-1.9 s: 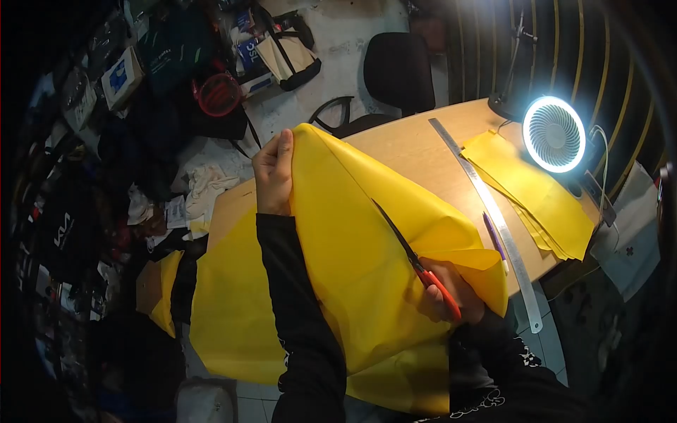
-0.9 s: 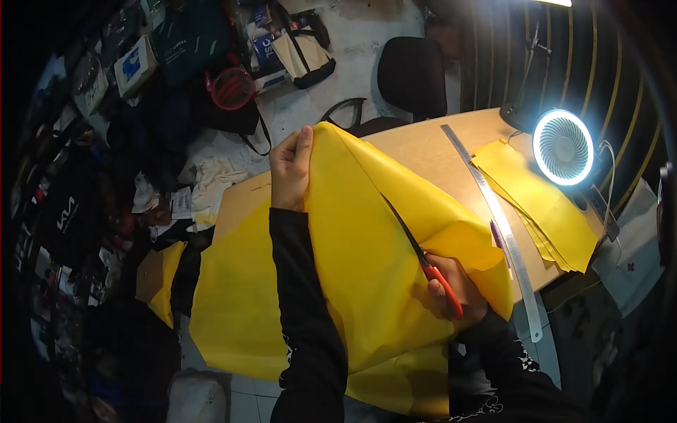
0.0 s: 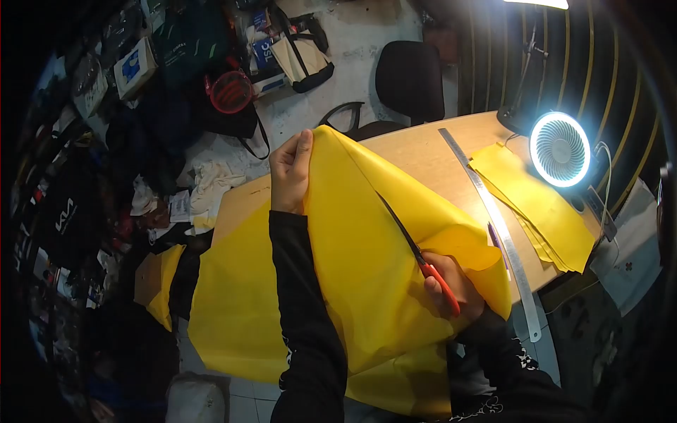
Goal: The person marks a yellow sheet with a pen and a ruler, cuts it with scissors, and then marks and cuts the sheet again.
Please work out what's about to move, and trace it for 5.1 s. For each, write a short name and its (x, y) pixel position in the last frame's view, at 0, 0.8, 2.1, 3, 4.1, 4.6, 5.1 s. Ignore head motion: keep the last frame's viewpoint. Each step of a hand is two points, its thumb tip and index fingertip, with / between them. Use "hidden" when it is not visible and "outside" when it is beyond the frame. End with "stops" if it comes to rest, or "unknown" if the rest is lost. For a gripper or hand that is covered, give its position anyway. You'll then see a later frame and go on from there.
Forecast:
large yellow sheet: (360, 275) (358, 274) (355, 273) (353, 272) (349, 270) stops
red-handled scissors: (421, 260) (418, 254) (410, 241) (407, 233) (401, 221) (399, 216) (396, 215)
right hand: (426, 281)/(429, 281) (415, 272)/(427, 274) (401, 258)/(420, 258) (398, 250)/(419, 250) (392, 242)/(418, 237) (389, 236)/(415, 231) (385, 232)/(411, 229)

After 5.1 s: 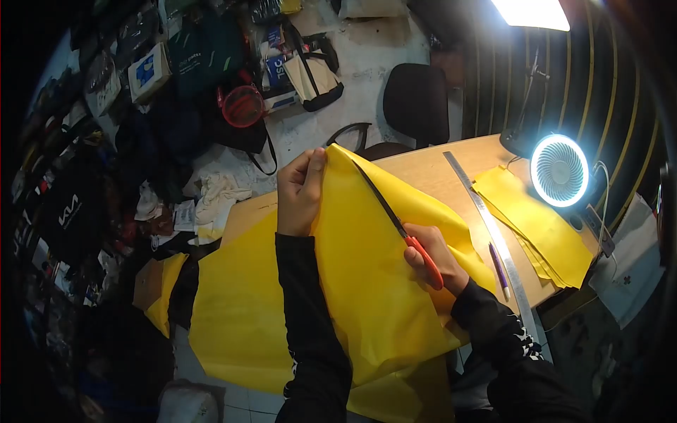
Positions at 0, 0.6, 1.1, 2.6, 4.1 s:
large yellow sheet: (358, 286) (356, 286) (356, 285) (358, 283) (307, 269)
red-handled scissors: (405, 235) (403, 228) (402, 221) (397, 199) (435, 207)
left hand: (321, 151)/(337, 164) (321, 149)/(336, 163) (326, 149)/(342, 162) (332, 149)/(345, 165) (391, 180)/(387, 174)
right hand: (395, 250)/(418, 248) (397, 242)/(417, 244) (399, 236)/(415, 239) (396, 203)/(406, 224) (430, 224)/(452, 207)

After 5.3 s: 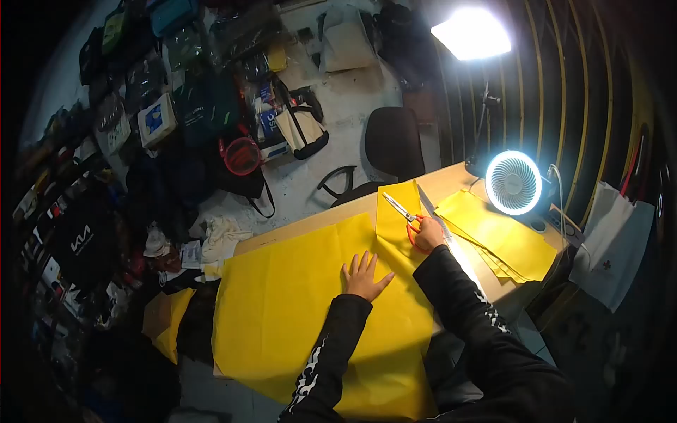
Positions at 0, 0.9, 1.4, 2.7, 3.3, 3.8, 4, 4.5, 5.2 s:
large yellow sheet: (305, 301) (295, 341) stops
long yellow strip: (400, 227) (344, 128) (323, 193) (348, 270) (347, 268) (347, 268) (347, 268) (356, 271) (348, 280)
red-handled scissors: (410, 219) (397, 35) (413, 112) (479, 232) stops
long steel ruler: (455, 245) (455, 245) (455, 245) (455, 245) (463, 253) (460, 232) (445, 234) (393, 262) (367, 299)
left hand: (391, 276)/(373, 255) (343, 232)/(376, 223) (274, 279)/(267, 269) (370, 290)/(356, 269) (370, 294)/(357, 272) (371, 294)/(357, 273) (370, 295)/(357, 272) (383, 293)/(376, 274) (349, 298)/(340, 282)
right hand: (417, 229)/(419, 225) (371, 36)/(377, 32) (398, 105)/(410, 99) (484, 246)/(490, 235) (476, 311)/(491, 302) (490, 290)/(498, 284) (483, 295)/(492, 290) (437, 338)/(448, 332) (404, 376)/(415, 369)

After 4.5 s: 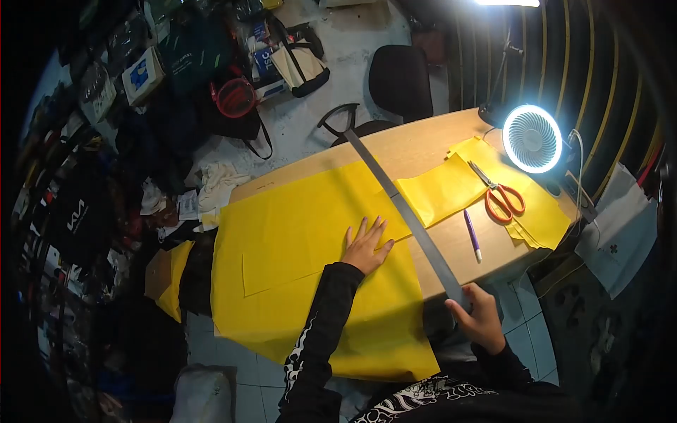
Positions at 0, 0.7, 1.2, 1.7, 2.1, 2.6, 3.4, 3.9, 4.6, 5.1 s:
long yellow strip: (360, 217) (350, 227) (338, 233) (346, 240) (363, 232) (361, 224) (352, 230) stops
long steel ruler: (407, 215) (360, 262) (273, 365) (346, 352) (379, 299) (386, 279) (375, 275) (365, 278) stops
left hand: (391, 244)/(383, 222) (353, 249)/(343, 230) (357, 251)/(349, 231) (362, 252)/(346, 227) (365, 255)/(353, 230) (367, 242)/(354, 218) (350, 243)/(333, 219) (352, 240)/(335, 217) unknown
right hand: (449, 302)/(460, 295) (411, 339)/(422, 332) (407, 359)/(413, 355) (408, 364)/(414, 360) (402, 366)/(407, 360) (412, 357)/(414, 350) (412, 354)/(414, 347) (406, 355)/(409, 346) (402, 362)/(406, 354) (400, 362)/(404, 353)

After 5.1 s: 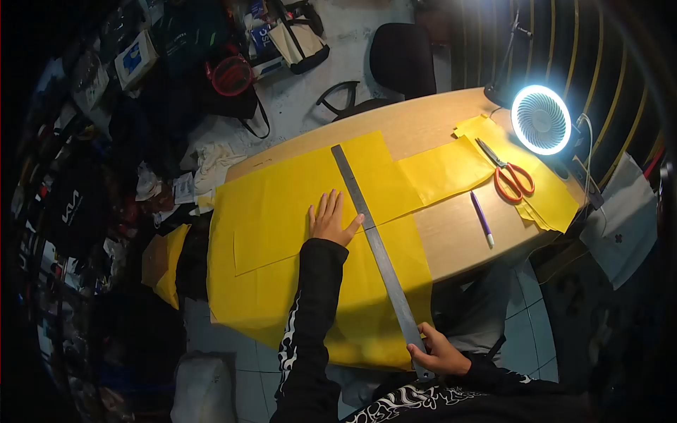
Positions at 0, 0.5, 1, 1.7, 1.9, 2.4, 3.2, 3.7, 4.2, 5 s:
purple pen: (481, 219) (481, 219) (481, 219) (481, 219) (481, 219) (481, 219) (481, 219) (481, 219) (481, 219) (389, 127)
left hand: (361, 218)/(338, 193) (361, 217)/(345, 191) (365, 216)/(352, 187) stops
right hand: (407, 349)/(411, 339) (406, 351)/(410, 340) (406, 351)/(409, 340) (405, 351)/(407, 342) (405, 351)/(407, 342) (405, 351)/(407, 342) (405, 348)/(407, 339) (406, 348)/(407, 340) (482, 209)/(493, 202) (394, 146)/(384, 148)

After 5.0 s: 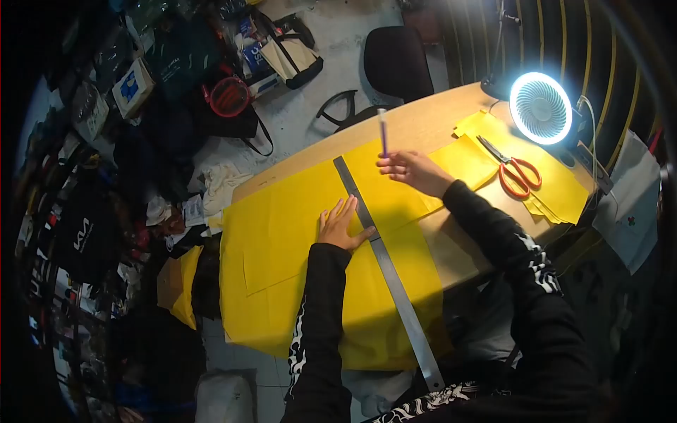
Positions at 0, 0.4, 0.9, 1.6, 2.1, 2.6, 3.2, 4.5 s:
purple pen: (384, 135) (365, 157) (373, 167) (371, 170) (371, 170) (370, 170) (370, 169) (393, 205)
right hand: (391, 154)/(382, 157) (356, 170)/(358, 177) (360, 177)/(368, 181) (359, 181)/(367, 182) (360, 179)/(366, 181) (360, 180)/(366, 181) (359, 180)/(365, 180) (382, 224)/(391, 224)

